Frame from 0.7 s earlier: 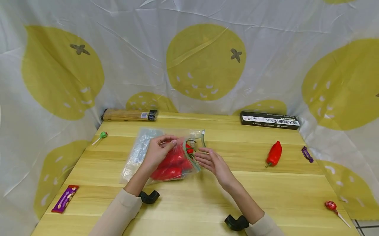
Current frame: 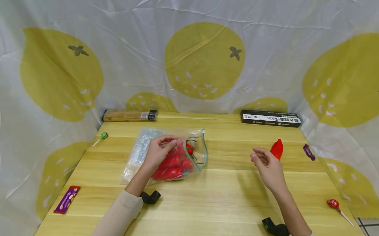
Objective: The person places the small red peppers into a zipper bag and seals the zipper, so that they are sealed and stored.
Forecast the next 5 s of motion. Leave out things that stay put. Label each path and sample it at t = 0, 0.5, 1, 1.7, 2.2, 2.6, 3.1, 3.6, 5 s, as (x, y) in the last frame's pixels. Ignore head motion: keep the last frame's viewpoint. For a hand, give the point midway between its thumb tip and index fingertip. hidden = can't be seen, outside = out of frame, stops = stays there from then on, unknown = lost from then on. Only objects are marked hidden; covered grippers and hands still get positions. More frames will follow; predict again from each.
small red pepper: (277, 151) (277, 151) (276, 150) (272, 148) (235, 146) (200, 150) (188, 147) (182, 149) hidden
right hand: (248, 153) (266, 167) (265, 168) (282, 157) (251, 152) (214, 153) (197, 151) (191, 151) (203, 147)

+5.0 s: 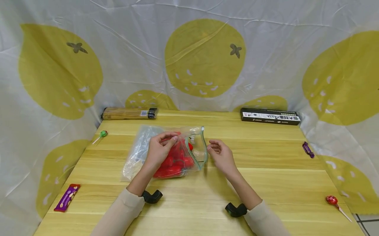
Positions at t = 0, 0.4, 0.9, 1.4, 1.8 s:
clear zipper bag with green seal: (172, 154) (172, 154) (182, 151) (206, 161) (205, 161)
left hand: (174, 137) (172, 136) (173, 134) (185, 141) (173, 119)
right hand: (203, 145) (202, 152) (205, 136) (210, 123) (211, 123)

